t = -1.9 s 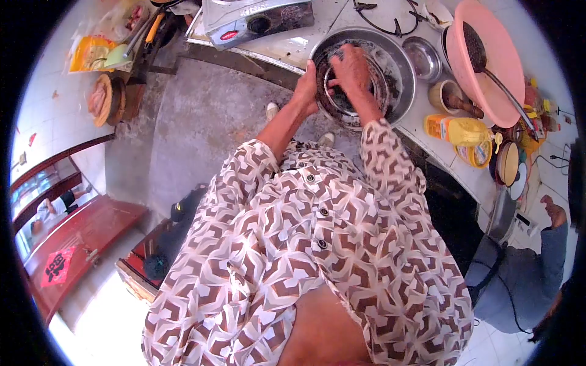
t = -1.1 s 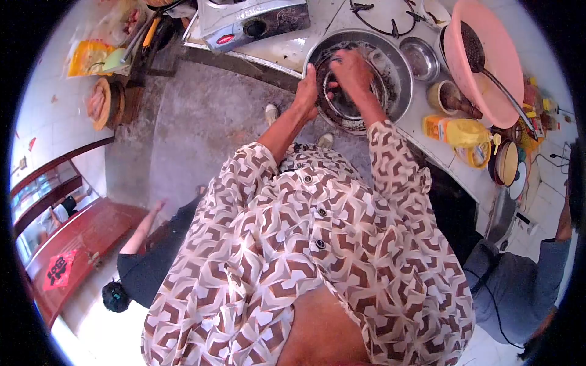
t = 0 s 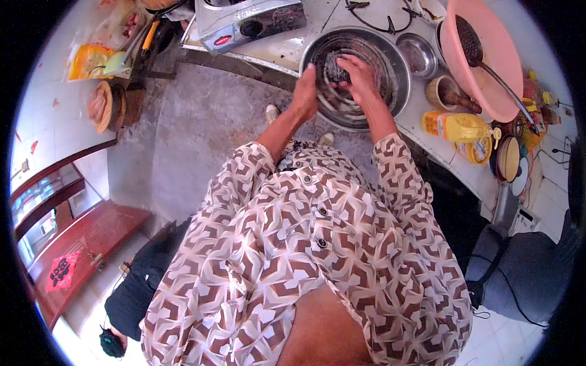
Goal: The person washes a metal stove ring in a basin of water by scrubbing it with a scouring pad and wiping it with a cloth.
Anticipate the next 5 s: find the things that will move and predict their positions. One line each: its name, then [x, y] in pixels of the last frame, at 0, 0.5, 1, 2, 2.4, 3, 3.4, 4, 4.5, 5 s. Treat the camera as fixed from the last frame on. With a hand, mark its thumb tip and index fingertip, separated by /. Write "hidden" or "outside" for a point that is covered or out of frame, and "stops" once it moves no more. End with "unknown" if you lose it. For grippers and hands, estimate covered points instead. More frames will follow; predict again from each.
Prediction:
steel wool scouring pad: [338, 70] [342, 45] [323, 66] [324, 70] [345, 49] [338, 56] [351, 68] [316, 89] [313, 73] [327, 59]
left hand: [311, 66]/[328, 67] [304, 63]/[328, 70] [304, 63]/[327, 70] [305, 65]/[328, 73] [304, 64]/[330, 72] [306, 64]/[332, 69] [294, 53]/[321, 54] [298, 62]/[322, 64] [293, 62]/[318, 70] [298, 61]/[325, 72]
right hand: [337, 63]/[337, 59] [337, 53]/[340, 45] [326, 67]/[327, 59] [329, 72]/[328, 67] [344, 55]/[345, 50] [334, 63]/[339, 56] [348, 60]/[348, 55] [318, 97]/[315, 78] [311, 81]/[312, 64] [325, 65]/[322, 54]

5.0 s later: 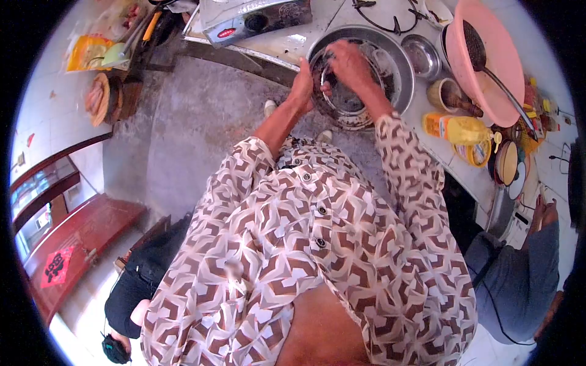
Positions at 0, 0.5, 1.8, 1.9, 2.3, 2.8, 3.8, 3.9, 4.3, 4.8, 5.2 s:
metal stove ring: [347, 85] [349, 85] [356, 93] [356, 89] [357, 90] [354, 91] [358, 98] stops
steel wool scouring pad: [329, 56] [315, 68] [340, 71] [371, 65] [404, 96] [399, 91] [404, 91] [403, 91] [404, 91] [405, 87] [403, 85]
left hand: [299, 57]/[326, 69] [300, 57]/[326, 63] [324, 66]/[335, 70] [322, 66]/[331, 66] [325, 76]/[335, 65] [323, 70]/[327, 70] [328, 84]/[334, 67] [329, 81]/[334, 68] [324, 73]/[329, 62] [328, 64]/[325, 58] [333, 59]/[325, 61]
right hand: [326, 62]/[324, 51] [316, 72]/[313, 59] [339, 74]/[340, 61] [363, 69]/[367, 58] [397, 89]/[405, 80] [389, 88]/[401, 72] [396, 89]/[404, 77] [394, 89]/[403, 77] [394, 89]/[401, 79] [396, 85]/[404, 72] [395, 82]/[402, 70]

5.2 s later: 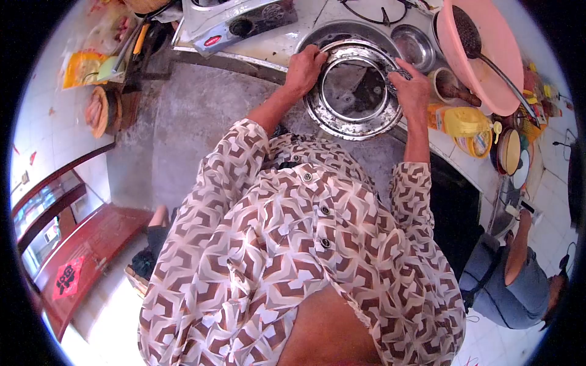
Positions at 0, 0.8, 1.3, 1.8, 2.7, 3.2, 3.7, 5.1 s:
metal stove ring: [353, 90] [351, 90] [350, 96] [354, 93] [352, 97] [355, 85] [356, 65] [361, 83]
steel wool scouring pad: [400, 76] [399, 75] [397, 77] [399, 76] [397, 77] [403, 67] [409, 105] [397, 123]
left hand: [326, 54]/[318, 56] [332, 57]/[326, 61] [336, 62]/[337, 60] [336, 60]/[340, 54] [336, 62]/[340, 57] [335, 50]/[335, 56] [321, 57]/[325, 53] [331, 59]/[332, 59]
right hand: [391, 73]/[398, 60] [391, 73]/[396, 62] [389, 77]/[393, 66] [390, 75]/[392, 64] [386, 75]/[387, 65] [399, 56]/[398, 47] [403, 88]/[405, 82] [386, 110]/[381, 102]

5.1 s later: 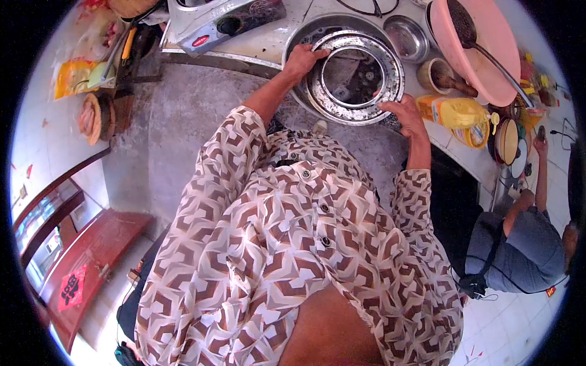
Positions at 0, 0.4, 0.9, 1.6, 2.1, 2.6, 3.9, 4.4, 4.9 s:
metal stove ring: [355, 78] [356, 78] [346, 70] [345, 40] [333, 33] [331, 52] [356, 75] [356, 72] [359, 71]
steel wool scouring pad: [394, 117] [396, 118] [393, 88] [371, 85] [361, 95] stops
dark gray cloth: [341, 72] [341, 72] [341, 72] [356, 69] [365, 67] [386, 72] [333, 61] [326, 65] [337, 49]
left hand: [325, 54]/[325, 54] [326, 63]/[329, 60] [309, 48]/[318, 58] [314, 27]/[321, 36] [304, 28]/[311, 32] [288, 51]/[304, 52] [326, 70]/[327, 57] stops
right hand: [382, 105]/[377, 96] [386, 102]/[385, 101] [387, 71]/[394, 80] [365, 84]/[370, 73] [352, 72]/[360, 55] [381, 63]/[380, 57] [329, 67]/[325, 55] [322, 74]/[317, 61] [329, 60]/[325, 47]

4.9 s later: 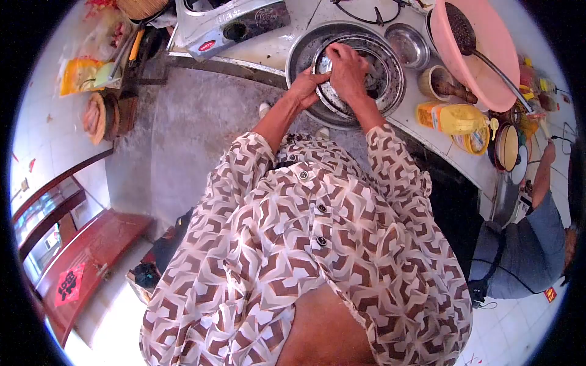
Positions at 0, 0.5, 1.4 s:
right hand: [330, 67]/[326, 55] [317, 67]/[320, 47] [322, 59]/[321, 54]

